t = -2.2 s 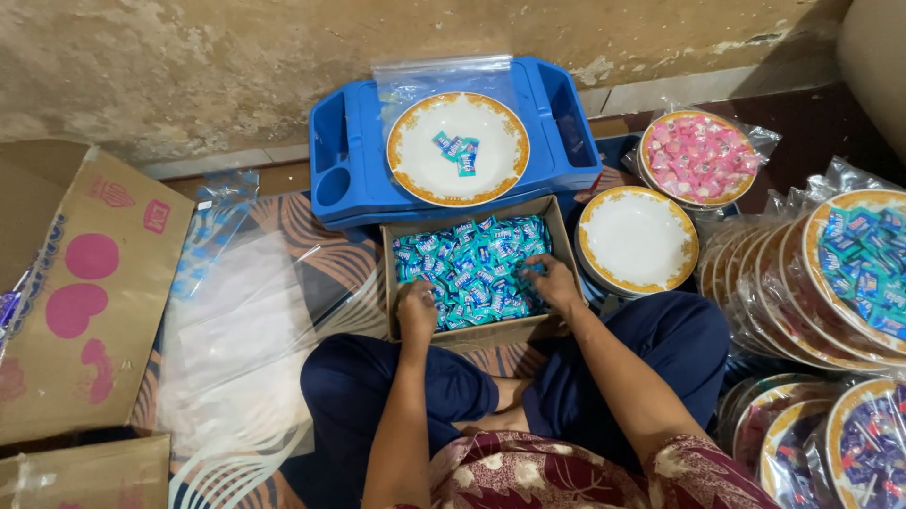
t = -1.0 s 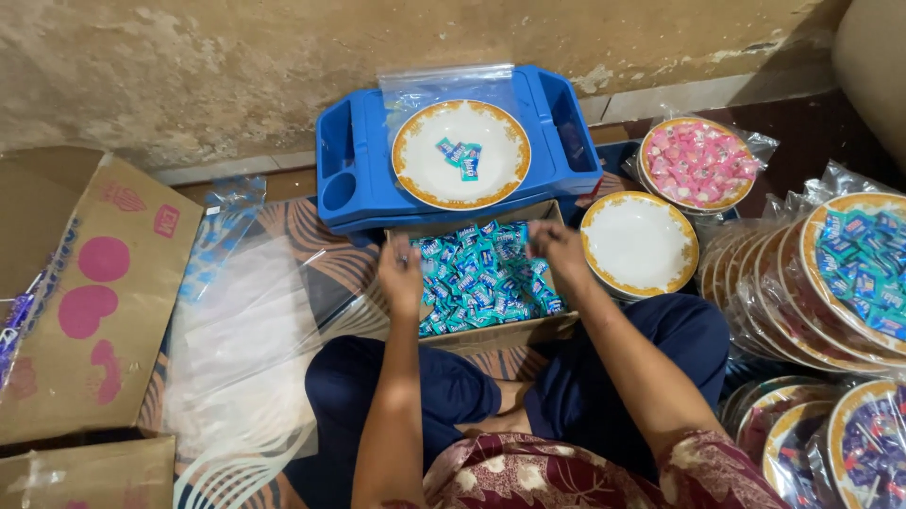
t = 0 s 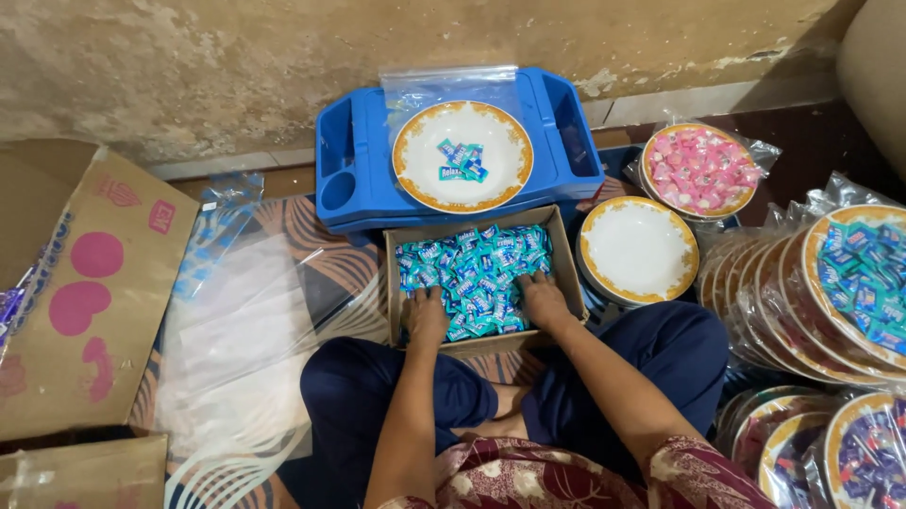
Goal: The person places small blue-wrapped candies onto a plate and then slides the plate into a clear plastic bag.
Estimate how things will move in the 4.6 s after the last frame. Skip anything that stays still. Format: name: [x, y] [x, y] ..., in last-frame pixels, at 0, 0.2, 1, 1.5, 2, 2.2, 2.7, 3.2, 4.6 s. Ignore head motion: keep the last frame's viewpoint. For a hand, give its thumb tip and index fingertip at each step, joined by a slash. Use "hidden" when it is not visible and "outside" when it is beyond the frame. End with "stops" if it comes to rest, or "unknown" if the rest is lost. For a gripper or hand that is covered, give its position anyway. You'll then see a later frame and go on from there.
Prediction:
few blue-wrapped candies: hidden hidden [421, 213] [450, 178] [450, 178] [450, 178] [450, 178] hidden hidden
few blue-wrapped candies: hidden hidden [525, 182] [478, 181] [478, 181] [478, 181] [478, 181] hidden hidden
few blue-wrapped candies: hidden hidden hidden hidden hidden [433, 293] [422, 241] [453, 185] hidden
few blue-wrapped candies: hidden hidden hidden hidden hidden [532, 273] [524, 217] [488, 172] hidden
left hand: [439, 311]/[439, 292] [434, 312]/[440, 297] [419, 220]/[426, 200] [444, 310]/[435, 288] [438, 310]/[439, 298] [434, 299]/[437, 286] [421, 242]/[422, 224] [431, 285]/[424, 269] [416, 183]/[405, 153]
right hand: [524, 301]/[521, 279] [522, 290]/[517, 283] [530, 184]/[531, 165] [520, 302]/[524, 279] [521, 293]/[518, 285] [529, 273]/[525, 267] [529, 216]/[523, 207] [528, 272]/[528, 263] [508, 166]/[516, 133]

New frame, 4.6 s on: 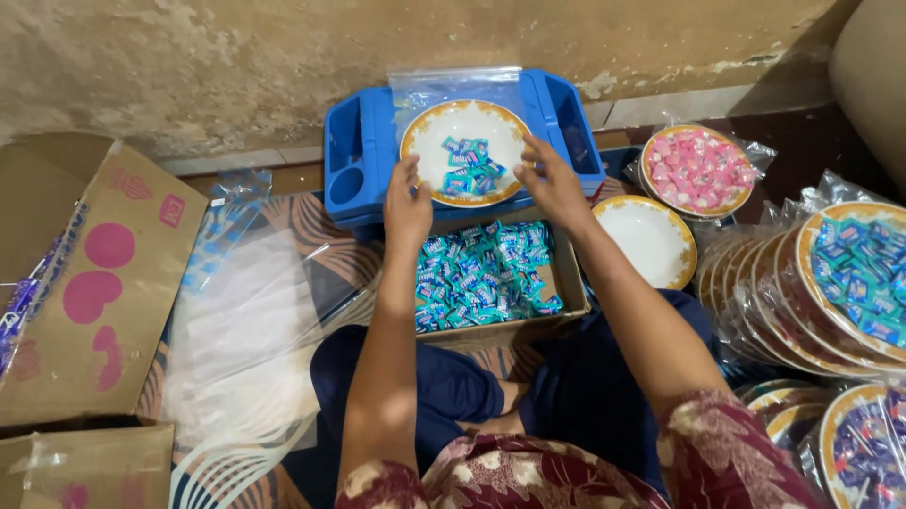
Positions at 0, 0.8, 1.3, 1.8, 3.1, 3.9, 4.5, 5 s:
few blue-wrapped candies: hidden hidden [544, 252] [475, 185] hidden hidden hidden hidden
left hand: [426, 183]/[416, 154] [446, 308]/[448, 298] [421, 275]/[430, 267] [429, 224]/[435, 217] [449, 299]/[450, 291] [426, 263]/[429, 252] [438, 282]/[431, 263] [448, 317]/[449, 306]
right hand: [517, 168]/[524, 137] [527, 305]/[526, 290] [541, 256]/[541, 245] [478, 189]/[470, 178] [522, 291]/[526, 284] [535, 257]/[524, 246] [521, 269]/[522, 255] [525, 302]/[524, 289]

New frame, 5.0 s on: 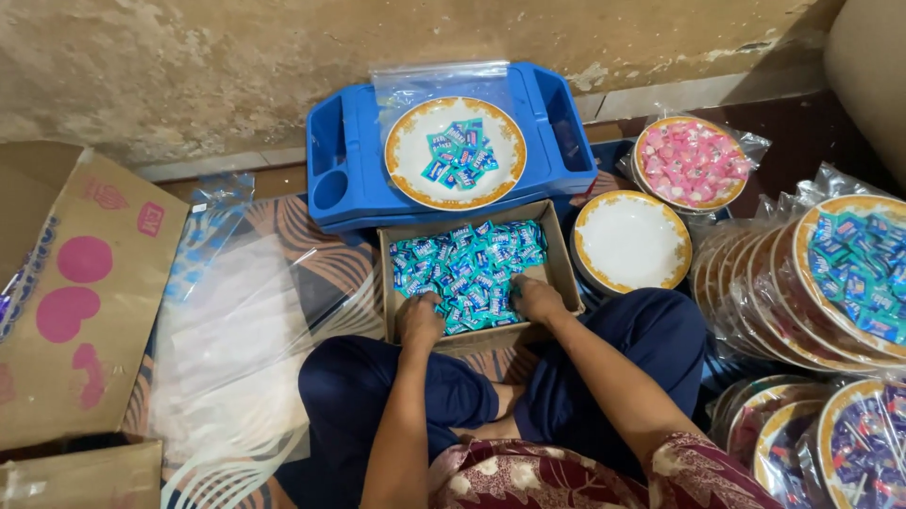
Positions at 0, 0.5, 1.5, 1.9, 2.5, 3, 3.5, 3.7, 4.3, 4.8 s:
few blue-wrapped candies: hidden hidden hidden hidden hidden [433, 295] [425, 291] [418, 254] hidden hidden
few blue-wrapped candies: hidden hidden hidden hidden hidden [533, 267] [530, 262] [541, 223] hidden hidden
left hand: [438, 317]/[439, 305] [425, 298]/[429, 286] [405, 186]/[396, 163] [443, 311]/[435, 296] [437, 302]/[436, 292] [436, 296]/[434, 284] [426, 291]/[431, 285] [420, 247]/[422, 241] [435, 290]/[436, 271] [440, 308]/[439, 307]
right hand: [516, 299]/[514, 285] [517, 278]/[513, 269] [518, 153]/[525, 118] [517, 305]/[518, 285] [518, 291]/[515, 287] [522, 267]/[521, 261] [526, 264]/[520, 258] [539, 223]/[535, 215] [518, 288]/[516, 262] [515, 289]/[514, 281]

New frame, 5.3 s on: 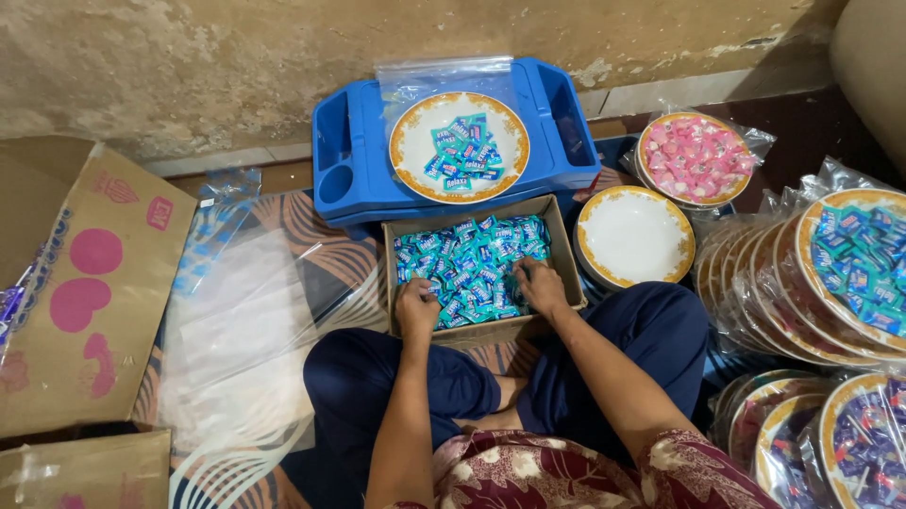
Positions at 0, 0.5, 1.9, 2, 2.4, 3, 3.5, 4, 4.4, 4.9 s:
few blue-wrapped candies: [428, 291] [420, 196] hidden hidden hidden hidden hidden hidden hidden hidden
few blue-wrapped candies: [521, 270] [505, 170] hidden hidden hidden hidden hidden hidden hidden hidden
few blue-wrapped candies: hidden hidden hidden [439, 285] [427, 286] [426, 217] hidden hidden hidden hidden
few blue-wrapped candies: hidden hidden hidden [510, 269] [527, 266] [529, 199] hidden hidden hidden hidden
few blue-wrapped candies: hidden hidden hidden hidden hidden hidden hidden [436, 290] [425, 276] [415, 177]
few blue-wrapped candies: hidden hidden hidden hidden hidden hidden hidden [513, 270] [519, 255] [510, 166]
left hand: [428, 297]/[428, 288] [426, 194]/[433, 185] [440, 290]/[444, 279] [441, 292]/[448, 282] [430, 288]/[428, 273] [423, 219]/[432, 208] [423, 277]/[418, 253] [435, 293]/[441, 285] [425, 279]/[429, 267] [413, 188]/[418, 163]
right hand: [516, 270]/[515, 268] [511, 174]/[508, 159] [513, 272]/[508, 267] [504, 278]/[500, 268] [508, 267]/[515, 258] [530, 201]/[529, 185] [519, 261]/[517, 245] [511, 274]/[508, 262] [512, 257]/[509, 248] [512, 173]/[498, 148]

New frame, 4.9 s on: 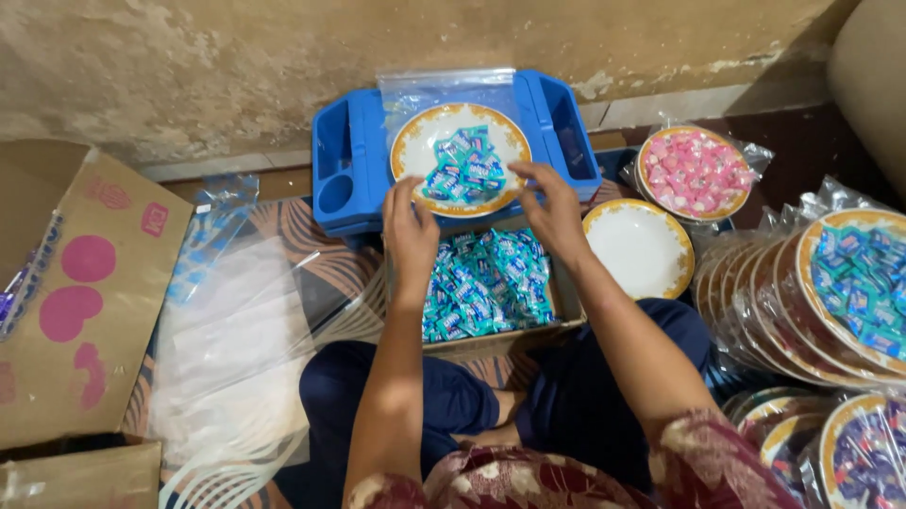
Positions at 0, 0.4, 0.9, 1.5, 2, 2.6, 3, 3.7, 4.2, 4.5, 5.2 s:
few blue-wrapped candies: hidden hidden hidden hidden hidden hidden hidden [439, 290] [427, 274] [429, 191] hidden
few blue-wrapped candies: hidden hidden hidden hidden hidden hidden hidden [518, 276] [531, 250] [483, 177] hidden
left hand: [419, 204]/[425, 180] [435, 307]/[420, 278] [450, 312]/[446, 297] [434, 309]/[436, 287] [424, 283]/[428, 274] [415, 239]/[423, 229] [442, 291]/[430, 266] [440, 290]/[447, 279] [427, 272]/[437, 262] [427, 202]/[439, 187] [455, 304]/[457, 294]
right hand: [521, 191]/[506, 166] [520, 307]/[525, 279] [517, 299]/[515, 288] [509, 281]/[517, 266] [527, 273]/[521, 256] [528, 221]/[526, 219] [513, 279]/[521, 254] [511, 286]/[505, 270] [524, 254]/[519, 236] [479, 190]/[470, 165] [449, 188]/[451, 170]

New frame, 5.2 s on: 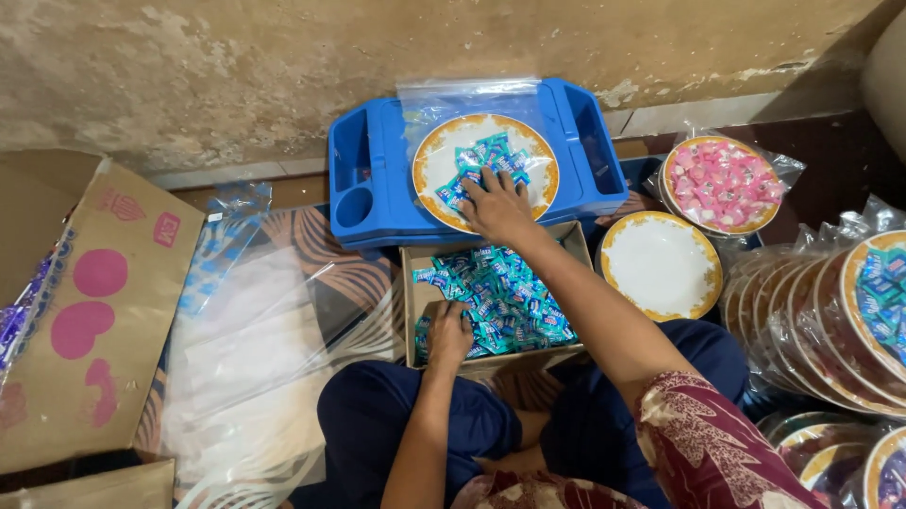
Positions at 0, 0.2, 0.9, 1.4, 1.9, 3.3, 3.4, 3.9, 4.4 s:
few blue-wrapped candies: hidden hidden hidden hidden hidden hidden hidden [446, 308] [448, 234]
few blue-wrapped candies: hidden hidden hidden hidden hidden hidden hidden [567, 289] [576, 219]
left hand: [466, 320]/[468, 310] [464, 319]/[468, 311] [461, 315]/[466, 309] [461, 314]/[466, 308] [461, 312]/[465, 307] [464, 321]/[463, 314] [463, 316]/[461, 311] [444, 314]/[450, 300] [449, 237]/[445, 227]
right hand: [464, 202]/[465, 183] [461, 195]/[469, 168] [452, 205]/[453, 189] [459, 204]/[457, 200] [453, 199]/[456, 192] [537, 321]/[536, 301] [541, 319]/[536, 299] [559, 290]/[555, 277] [590, 206]/[589, 190]

